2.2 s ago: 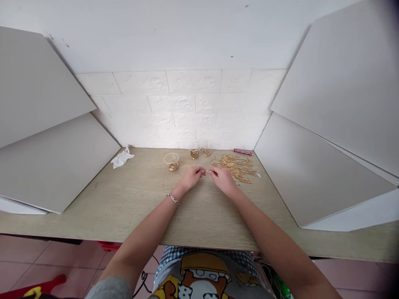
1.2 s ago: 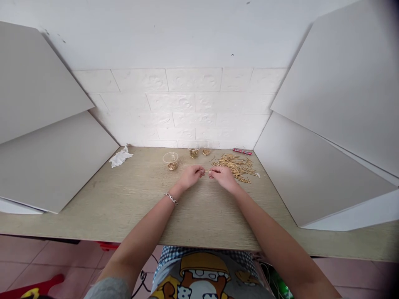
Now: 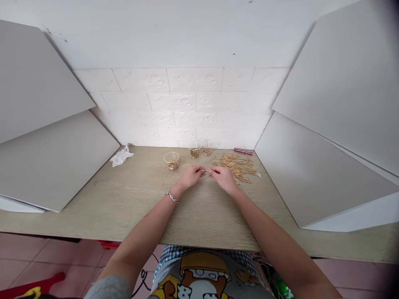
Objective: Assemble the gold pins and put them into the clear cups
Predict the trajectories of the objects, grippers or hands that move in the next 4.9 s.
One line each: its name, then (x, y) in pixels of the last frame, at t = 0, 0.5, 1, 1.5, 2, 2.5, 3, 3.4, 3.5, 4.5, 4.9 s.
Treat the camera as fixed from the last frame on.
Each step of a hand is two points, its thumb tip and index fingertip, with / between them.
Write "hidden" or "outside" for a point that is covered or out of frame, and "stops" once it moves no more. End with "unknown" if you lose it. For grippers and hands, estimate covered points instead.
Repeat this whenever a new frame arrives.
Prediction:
left hand: (204, 171)/(205, 176) (204, 171)/(205, 175) (205, 168)/(206, 168) (206, 168)/(206, 170) (204, 164)/(202, 166) (209, 173)/(207, 171) (209, 175)/(210, 174) (204, 174)/(207, 174) (203, 172)/(206, 172) (199, 174)/(206, 180) (204, 170)/(206, 175)

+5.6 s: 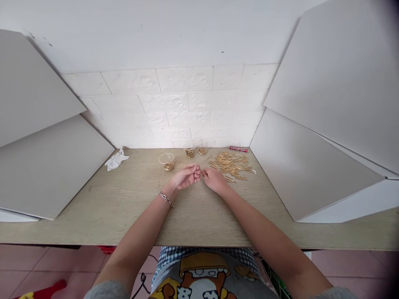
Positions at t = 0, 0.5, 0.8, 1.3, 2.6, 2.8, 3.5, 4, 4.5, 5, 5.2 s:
left hand: (197, 169)/(197, 171) (175, 181)/(198, 186) (175, 179)/(199, 188) (175, 156)/(174, 154) (169, 168)/(171, 171) (166, 169)/(171, 171) (170, 167)/(174, 165) (172, 159)/(175, 159) stops
right hand: (203, 172)/(204, 177) (202, 173)/(203, 179) (202, 174)/(203, 179) (210, 163)/(209, 167) (215, 235)/(197, 233) (198, 167)/(191, 164) (188, 160)/(188, 158) (186, 153)/(189, 156) (187, 148)/(189, 150) (189, 150)/(189, 153) (192, 154)/(188, 153)

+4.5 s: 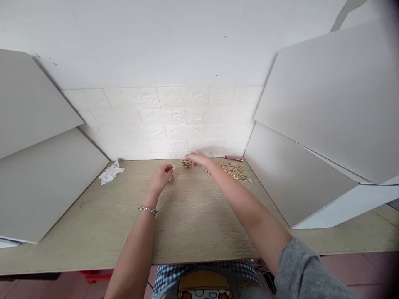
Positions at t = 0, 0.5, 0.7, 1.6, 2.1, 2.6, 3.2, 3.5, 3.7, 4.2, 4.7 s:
thin gold pin: hidden (185, 159) (185, 159) (199, 180) (200, 178) (201, 181) (202, 180) (202, 180) (202, 182) (201, 180) (201, 178)
left hand: (172, 170)/(174, 169) (173, 170)/(174, 170) (171, 169)/(173, 169) (177, 167)/(178, 165) (196, 174)/(198, 174) (200, 175)/(200, 182) (204, 179)/(203, 185) (204, 180)/(203, 185) (204, 182)/(203, 185) (203, 185)/(202, 189) (203, 178)/(201, 185)
right hand: (185, 159)/(187, 161) (187, 161)/(187, 164) (190, 164)/(186, 164) (201, 184)/(198, 181) (204, 181)/(198, 178) (204, 182)/(201, 183) (205, 182)/(201, 181) (203, 183)/(202, 172) (202, 185)/(201, 170) (202, 187)/(198, 172) (203, 182)/(201, 179)

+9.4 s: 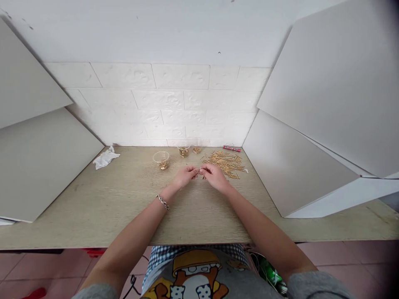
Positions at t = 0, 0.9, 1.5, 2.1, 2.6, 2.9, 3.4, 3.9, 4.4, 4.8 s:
left hand: (200, 170)/(198, 176) (200, 166)/(199, 174) (198, 167)/(196, 175) (198, 167)/(197, 175) (198, 165)/(198, 172) (198, 165)/(197, 172) (200, 170)/(198, 176) (198, 166)/(197, 173) (194, 173)/(196, 175) (196, 178)/(198, 180)
right hand: (201, 171)/(200, 172) (201, 169)/(201, 171) (201, 170)/(200, 173) (201, 170)/(200, 174) (201, 170)/(195, 170) (199, 172)/(194, 171) (198, 170)/(194, 171) (199, 170)/(198, 172) (200, 174)/(199, 178) (198, 176)/(197, 180)

